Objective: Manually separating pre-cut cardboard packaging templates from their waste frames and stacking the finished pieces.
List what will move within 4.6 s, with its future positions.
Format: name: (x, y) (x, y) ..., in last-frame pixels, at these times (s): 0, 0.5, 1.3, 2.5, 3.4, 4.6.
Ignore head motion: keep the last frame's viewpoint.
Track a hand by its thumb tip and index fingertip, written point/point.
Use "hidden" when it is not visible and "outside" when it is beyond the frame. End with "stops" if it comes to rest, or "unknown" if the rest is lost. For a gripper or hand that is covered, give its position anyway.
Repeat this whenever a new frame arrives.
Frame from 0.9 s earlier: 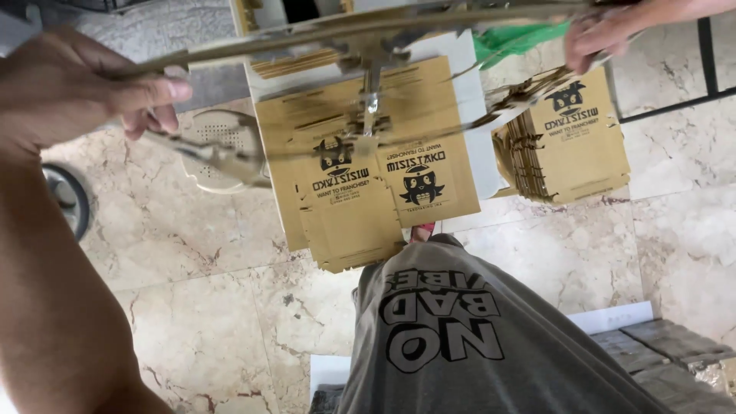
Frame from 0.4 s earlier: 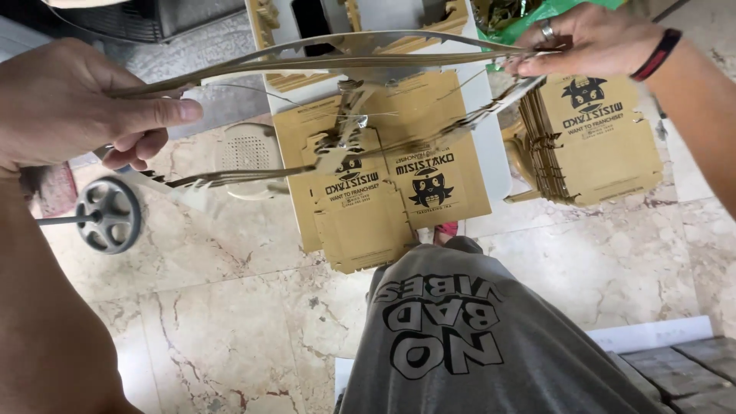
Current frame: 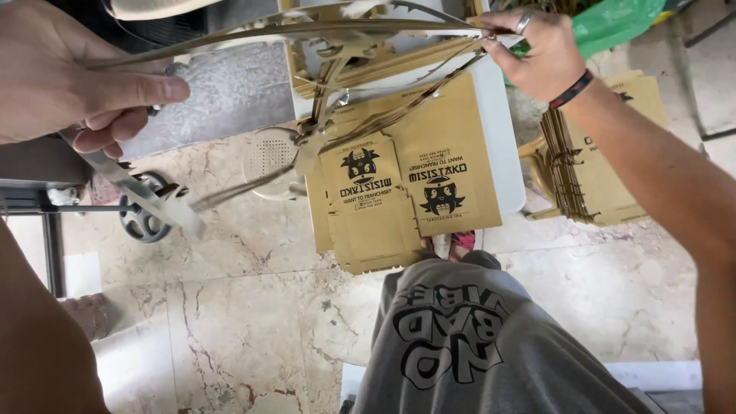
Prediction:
bunch of cardboard waste frames: (325, 98) (297, 152) (232, 202) (230, 206) (221, 183) (234, 172)
left hand: (189, 91)/(135, 143) (146, 139)/(84, 202) (103, 202)/(29, 245) (93, 180)/(31, 215) (53, 203)/outside (24, 215)/outside
right hand: (485, 36)/(481, 20) (432, 57)/(424, 24) (348, 114)/(342, 95) (339, 151)/(345, 163) (370, 134)/(381, 112) (373, 114)/(390, 105)

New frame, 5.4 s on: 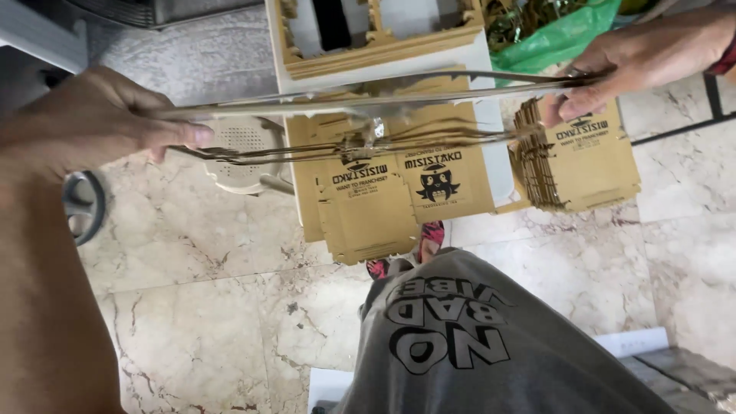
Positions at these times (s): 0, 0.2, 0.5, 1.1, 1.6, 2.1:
bunch of cardboard waste frames: (368, 124) (408, 140) (415, 148) (379, 101) (383, 164) (385, 161)
left hand: (213, 138)/(184, 158) (259, 164)/(251, 171) (287, 150)/(271, 164) (312, 195)/(300, 170) (348, 252)/(330, 237) (326, 224)/(318, 209)
right hand: (562, 119)/(547, 128) (586, 135)/(594, 158) (577, 110)/(613, 141) (515, 173)/(530, 155) (484, 227)/(495, 217) (484, 192)/(488, 191)

